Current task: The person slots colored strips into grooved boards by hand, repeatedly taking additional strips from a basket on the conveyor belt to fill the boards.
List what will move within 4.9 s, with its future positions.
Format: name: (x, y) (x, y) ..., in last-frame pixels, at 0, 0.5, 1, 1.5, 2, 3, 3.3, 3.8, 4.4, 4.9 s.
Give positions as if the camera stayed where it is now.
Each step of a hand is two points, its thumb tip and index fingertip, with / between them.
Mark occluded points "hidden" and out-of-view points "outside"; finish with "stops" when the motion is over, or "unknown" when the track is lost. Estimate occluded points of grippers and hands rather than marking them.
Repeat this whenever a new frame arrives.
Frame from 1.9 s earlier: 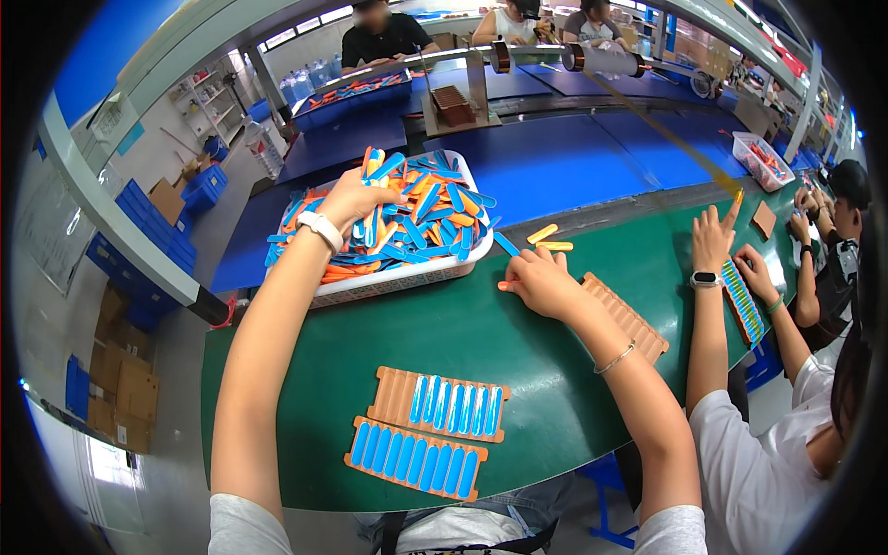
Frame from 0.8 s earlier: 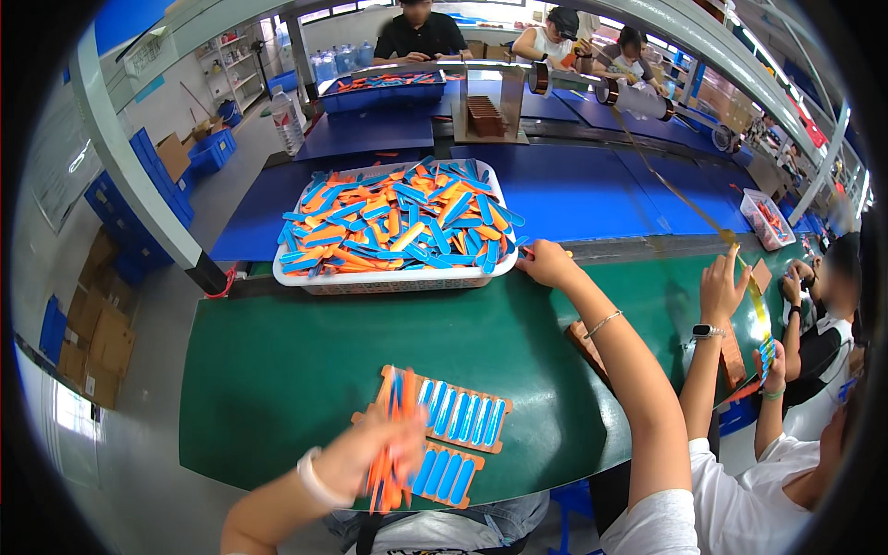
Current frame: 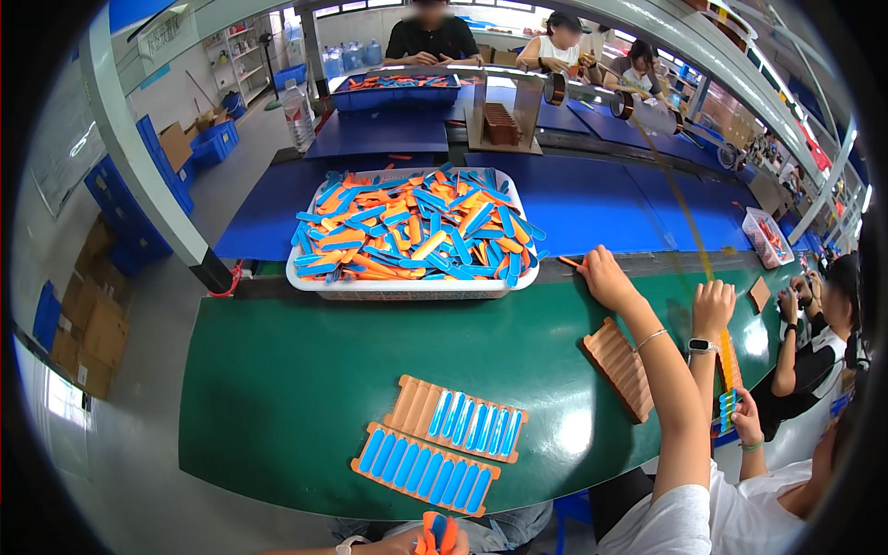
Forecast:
bunch of blue and orange strips: (436, 534) (413, 526) outside outside outside (391, 548) (386, 534) (411, 517) (412, 515) (387, 510)
orange and blue strip: (570, 262) (529, 167) hidden hidden hidden hidden hidden hidden hidden hidden
orange and blue strip: (587, 283) (587, 283) (589, 274) (598, 254) (564, 304) (475, 410) (457, 374) (470, 414) stops
blue strip: hidden hidden hidden hidden hidden hidden hidden (416, 495) (431, 475) (435, 445)
left hand: outside (429, 536)/(427, 526) outside outside outside outside (408, 554)/(395, 543) (437, 542)/(417, 528) (445, 518)/(446, 515) (401, 487)/(422, 490)
right hand: (580, 268)/(587, 263) (544, 172)/(547, 166) (585, 254)/(599, 248) (602, 233)/(604, 224) (501, 519)/(507, 514) (469, 433)/(466, 417) (435, 395)/(443, 373) (429, 475)/(426, 454) (437, 470)/(434, 461) (436, 438)/(434, 431)

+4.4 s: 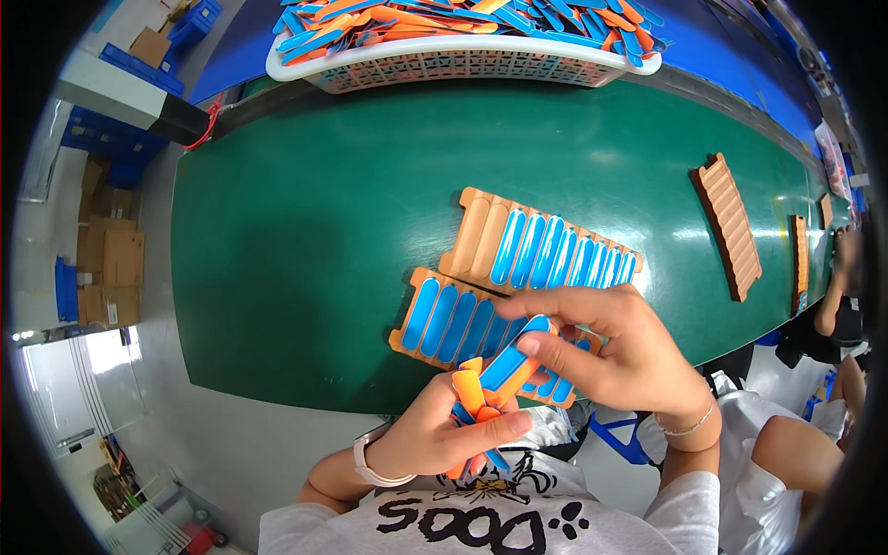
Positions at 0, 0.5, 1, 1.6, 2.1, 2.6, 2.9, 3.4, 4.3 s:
bunch of blue and orange strips: (479, 413) (443, 406) (420, 399) (424, 389) (421, 403) (390, 424) (387, 405) (448, 337) (478, 329)
grooved board with blue strips: (541, 253) (541, 253) (541, 253) (541, 253) (541, 253) (541, 253) (539, 263) (629, 248) (705, 225)
grooved board with blue strips: (479, 333) (479, 333) (479, 333) (479, 333) (479, 333) (479, 333) (479, 333) (579, 301) (646, 232)
brown grooved board: (728, 226) (728, 226) (728, 226) (728, 226) (728, 226) (728, 226) (728, 226) (728, 226) (590, 280)
blue strip: (513, 352) (529, 306) (499, 251) (491, 251) stops
blue strip: hidden (494, 356) (467, 354) (470, 349) (456, 341) (487, 244) (683, 164) stops
left hand: (529, 423)/(524, 408) (465, 372)/(490, 367) (446, 383)/(459, 378) (433, 375)/(452, 387) (443, 378)/(458, 390) (392, 387)/(421, 395) (387, 361)/(409, 381) (458, 291)/(475, 320) (480, 342)/(510, 400)
right hand: (527, 349)/(521, 330) (534, 295)/(526, 279) (515, 226)/(520, 195) (492, 245)/(495, 234) (455, 336)/(454, 309) (488, 223)/(484, 175) (487, 280)/(492, 186) (616, 263)/(637, 197) (572, 349)/(628, 273)

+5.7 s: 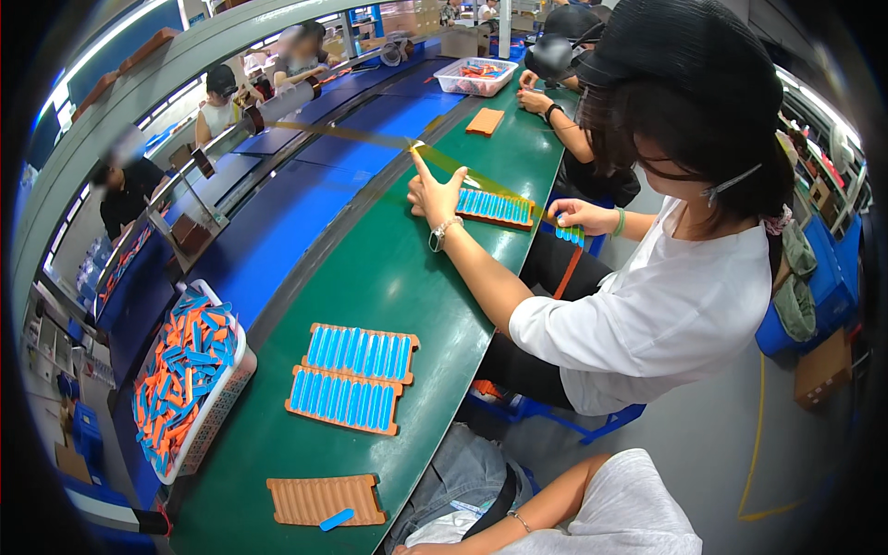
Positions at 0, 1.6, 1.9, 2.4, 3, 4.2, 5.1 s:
bunch of blue and orange strips: hidden hidden hidden hidden hidden outside (299, 529)
brown grooved board: (325, 501) hidden hidden hidden hidden (319, 494) (318, 478)
blue strip: (337, 520) hidden hidden hidden hidden (322, 467) (349, 481)
left hand: (379, 535)/(402, 546) (402, 334)/(422, 351) (395, 330)/(413, 346) (387, 317)/(402, 333) (363, 336)/(375, 350) (281, 544)/(292, 547) (284, 510)/(295, 508)
right hand: outside (442, 496)/(436, 481) (432, 492)/(424, 469) (425, 465)/(416, 435) (397, 434)/(374, 407) (330, 468)/(331, 461) (355, 488)/(342, 451)

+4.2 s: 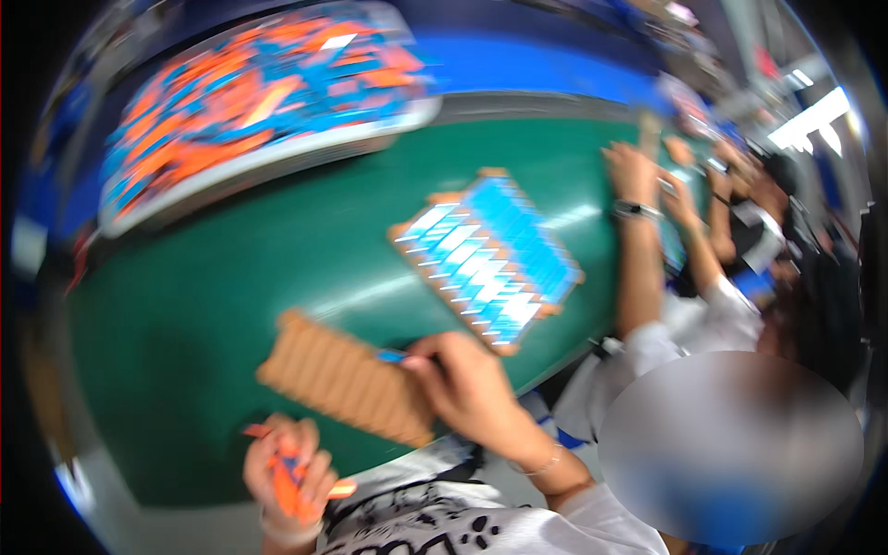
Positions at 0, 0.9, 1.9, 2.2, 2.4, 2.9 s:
bunch of blue and orange strips: (291, 479) (319, 436) (408, 494) (413, 497) (422, 498) (435, 495)
brown grooved board: (350, 379) (357, 355) (359, 341) stops
blue strip: (394, 357) (425, 395) (435, 369) (435, 369) (435, 369) (436, 388)
blue strip: hidden hidden (442, 467) (433, 351) (410, 375) (412, 370)
left hand: (258, 431)/(280, 447) (298, 391)/(326, 400) (444, 483)/(457, 486) (446, 479)/(453, 487) (455, 484)/(458, 491) (457, 470)/(461, 470)
right hand: (409, 367)/(419, 359) (429, 408)/(441, 354) (455, 480)/(443, 458) (443, 345)/(448, 334) (419, 358)/(429, 343) (428, 368)/(435, 330)

